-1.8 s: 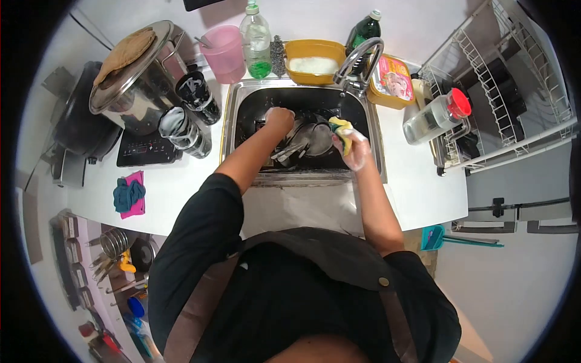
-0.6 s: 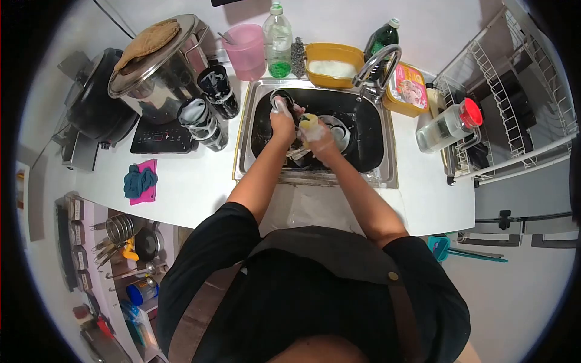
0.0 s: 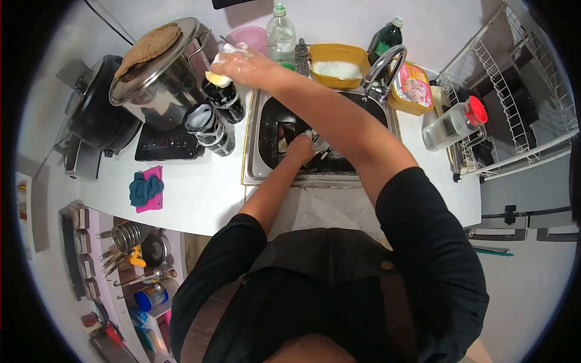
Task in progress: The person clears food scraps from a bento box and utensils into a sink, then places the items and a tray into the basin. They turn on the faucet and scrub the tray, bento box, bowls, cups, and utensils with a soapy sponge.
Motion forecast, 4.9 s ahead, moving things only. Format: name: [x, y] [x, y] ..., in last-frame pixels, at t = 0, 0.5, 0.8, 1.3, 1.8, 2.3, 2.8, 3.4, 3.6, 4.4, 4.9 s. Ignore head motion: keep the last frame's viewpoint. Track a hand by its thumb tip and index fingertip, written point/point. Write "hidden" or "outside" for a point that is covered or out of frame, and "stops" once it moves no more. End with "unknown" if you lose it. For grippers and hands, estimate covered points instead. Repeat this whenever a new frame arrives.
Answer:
yellow soapy sponge: [217, 79] [343, 122] [327, 121] [333, 109] [323, 122] [226, 65] [336, 121] [335, 103] [324, 108] [256, 63] [236, 76]
metal spoon: hidden [315, 137] [321, 129] [332, 102] [311, 110] [216, 73] hidden hidden hidden hidden hidden
metal spoon: hidden hidden hidden hidden hidden hidden [325, 128] [326, 113] [327, 95] [233, 64] [227, 65]
left hand: [316, 145]/[310, 138] [317, 136]/[307, 133] [316, 128]/[310, 128] [323, 125]/[321, 127] [313, 110]/[317, 110] [331, 132]/[329, 127] [318, 139]/[315, 137] [322, 119]/[318, 125] [317, 115]/[321, 120] [311, 104]/[315, 105] [329, 143]/[329, 133]
right hand: [228, 72]/[212, 68] [341, 111]/[343, 104] [326, 130]/[316, 116] [329, 100]/[329, 101] [319, 128]/[325, 116] [235, 63]/[221, 60] [341, 125]/[334, 111] [335, 100]/[338, 95] [322, 106]/[320, 106] [263, 67]/[257, 49] [249, 78]/[237, 61]

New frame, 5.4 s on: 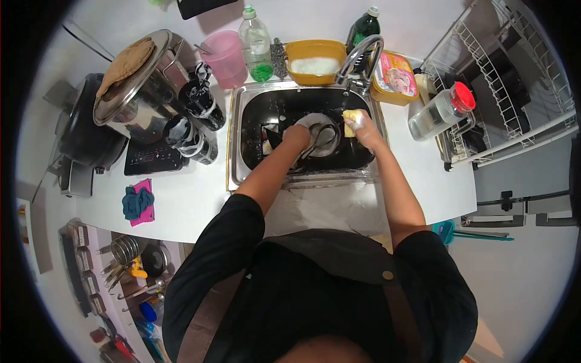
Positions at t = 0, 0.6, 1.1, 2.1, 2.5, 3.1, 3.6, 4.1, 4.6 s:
yellow soapy sponge: [351, 122] [322, 106] [321, 100] [334, 97] [333, 98] [281, 107] [160, 113] [312, 117] [342, 124]
metal spoon: [317, 132] [313, 114] [313, 113] [317, 120] [317, 116] [250, 84] [174, 138] [186, 122] [186, 122]
left hand: [302, 140]/[300, 139] [307, 125]/[307, 128] [313, 127]/[309, 124] [308, 134]/[304, 135] [309, 134]/[306, 133] [308, 143]/[314, 148] [319, 149]/[317, 134] [316, 143]/[311, 134] [300, 134]/[298, 134]
right hand: [344, 122]/[352, 114] [322, 108]/[322, 99] [313, 101]/[308, 103] [329, 103]/[329, 96] [329, 91]/[330, 90] [279, 107]/[279, 98] [172, 123]/[177, 117] [305, 129]/[302, 110] [336, 119]/[341, 107]

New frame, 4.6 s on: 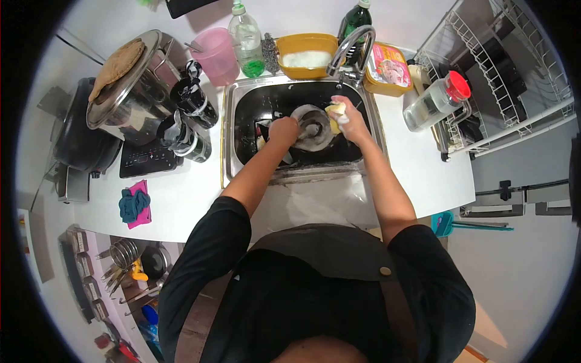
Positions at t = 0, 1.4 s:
yellow soapy sponge: [336, 116] [304, 95]
metal spoon: [308, 131] [300, 115]
left hand: [294, 128]/[291, 128] [304, 130]/[304, 128]
right hand: [329, 112]/[334, 100] [299, 88]/[311, 83]

